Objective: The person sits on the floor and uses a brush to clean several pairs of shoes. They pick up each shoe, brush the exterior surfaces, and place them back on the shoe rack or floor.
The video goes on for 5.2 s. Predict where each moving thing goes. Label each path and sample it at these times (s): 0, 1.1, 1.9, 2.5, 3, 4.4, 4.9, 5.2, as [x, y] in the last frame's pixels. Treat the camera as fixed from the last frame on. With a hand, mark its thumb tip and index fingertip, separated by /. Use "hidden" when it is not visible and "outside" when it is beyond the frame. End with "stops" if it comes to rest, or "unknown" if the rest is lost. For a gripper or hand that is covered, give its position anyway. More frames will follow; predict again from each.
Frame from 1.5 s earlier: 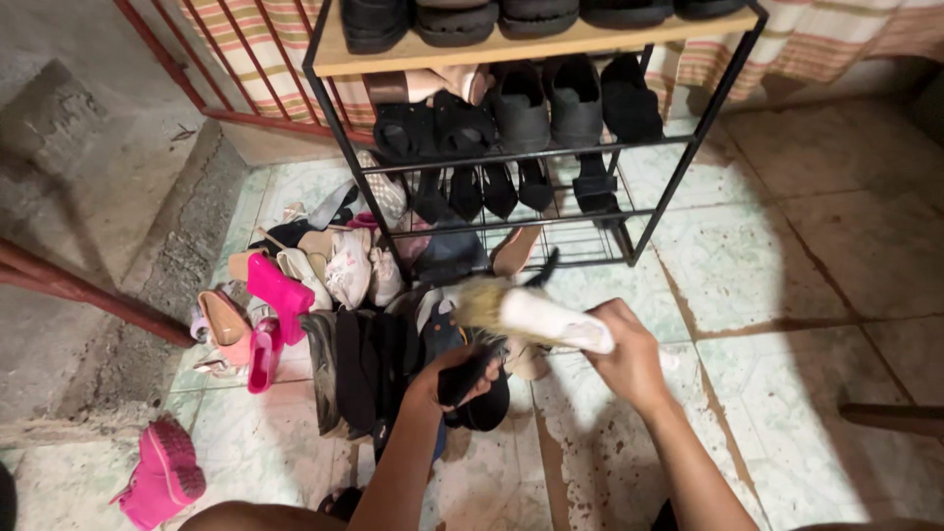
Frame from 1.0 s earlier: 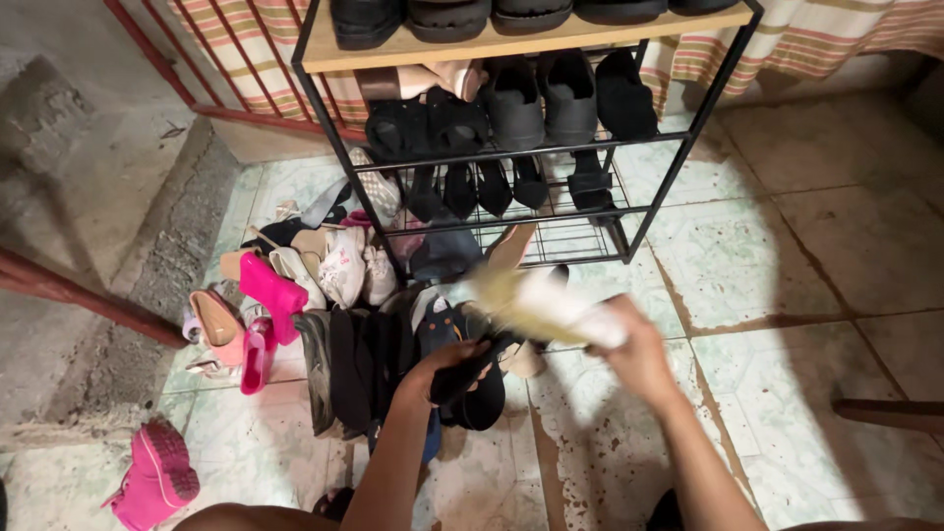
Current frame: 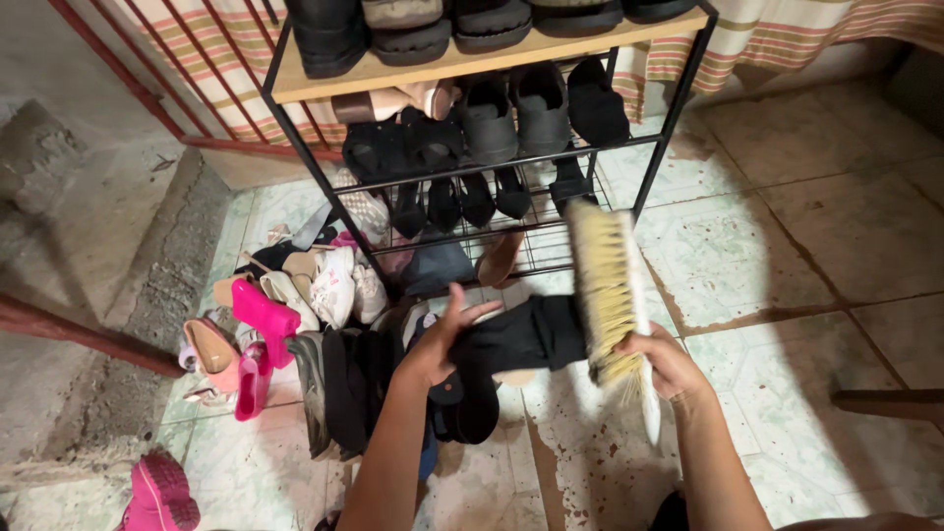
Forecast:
white hand brush with yellow bristles: [612, 298] [690, 252] [657, 261] [643, 264] [579, 288] [507, 344] [472, 320] [501, 307]
black loafer with strap: [528, 335] [615, 114] [606, 94] [602, 101] stops
black flat shoe: [345, 389] [345, 389] [345, 389] [345, 389] [345, 389] [345, 366] [438, 336] [460, 336]
left hand: [452, 288]/[496, 310] [605, 147]/[605, 146] [617, 129]/[591, 110] [578, 191]/[574, 174] [466, 305]/[453, 299] [377, 396]/[364, 403] [422, 337]/[436, 337] [432, 336]/[463, 332]
right hand: [626, 349]/[609, 329] [659, 291]/[657, 282] [631, 296]/[630, 285] [619, 299]/[623, 285] [568, 314]/[571, 304] [505, 376]/[517, 369] [492, 368]/[493, 333] [533, 351]/[541, 325]

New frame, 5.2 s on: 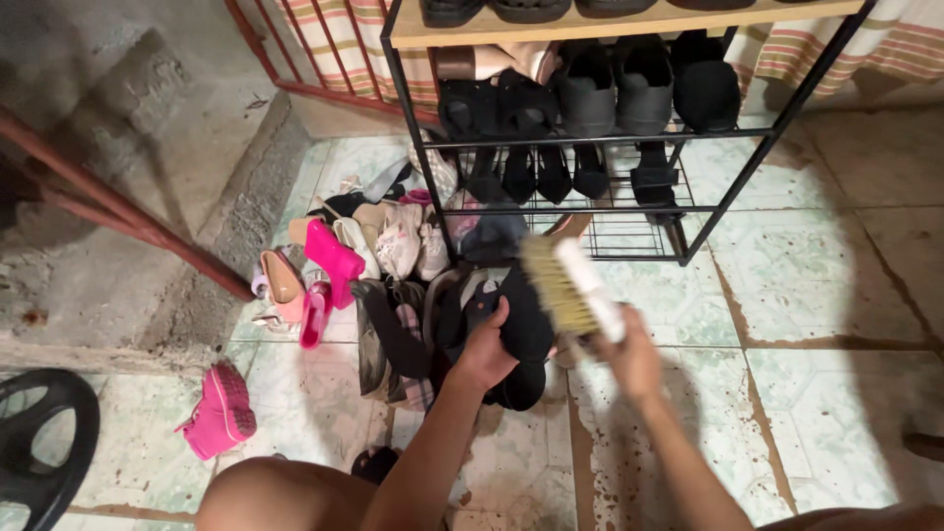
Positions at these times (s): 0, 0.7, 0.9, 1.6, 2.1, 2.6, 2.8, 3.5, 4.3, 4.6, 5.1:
white hand brush with yellow bristles: [572, 291] [587, 309] [522, 377] [604, 335] [608, 346] [570, 357] [615, 335] [656, 320] [654, 296] [566, 301] [554, 302]
black flat shoe: [524, 313] [529, 328] [530, 320] [523, 324] [532, 335] [549, 329] [538, 343] [551, 346] [580, 303] [518, 284] [481, 276]
left hand: [500, 307]/[530, 308] [504, 302]/[529, 306] [509, 300]/[528, 317] [496, 301]/[518, 304] [509, 311]/[531, 314] [526, 315]/[546, 323] [523, 314]/[545, 319] [536, 324]/[550, 339] [560, 334]/[582, 341] [520, 312]/[557, 308] [492, 299]/[527, 299]
right hand: [599, 339]/[611, 315] [608, 353]/[615, 328] [571, 383]/[569, 358] [637, 364]/[637, 353] [644, 378]/[643, 372] [604, 385]/[607, 370] [630, 379]/[642, 355] [643, 365]/[640, 329] [640, 318]/[627, 309] [594, 355]/[615, 323] [576, 365]/[592, 336]

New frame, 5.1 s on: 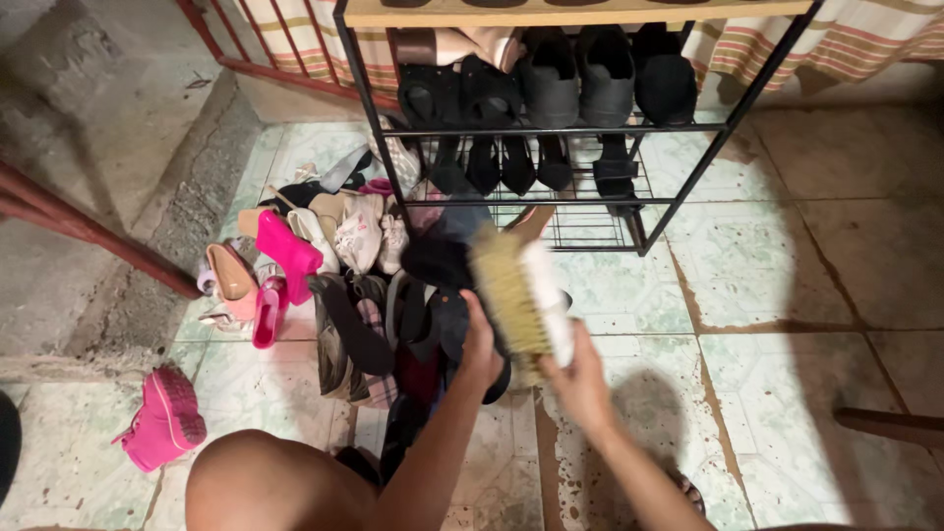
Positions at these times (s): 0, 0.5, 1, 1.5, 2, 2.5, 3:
white hand brush with yellow bristles: [524, 295] [579, 299] [556, 316] [622, 317] [566, 329] [537, 321] [533, 297]
black flat shoe: [450, 271] [448, 282] [460, 297] [474, 299] [462, 294] [466, 282] [469, 290]
left hand: [462, 294]/[497, 293] [464, 286]/[484, 277] [474, 291]/[502, 287] [506, 317]/[500, 301] [508, 328]/[505, 308] [519, 333]/[515, 312] [523, 337]/[518, 310]
right hand: [547, 357]/[562, 327] [581, 355]/[593, 332] [576, 363]/[588, 339] [628, 360]/[640, 340] [587, 360]/[593, 338] [579, 358]/[589, 335] [572, 346]/[574, 320]

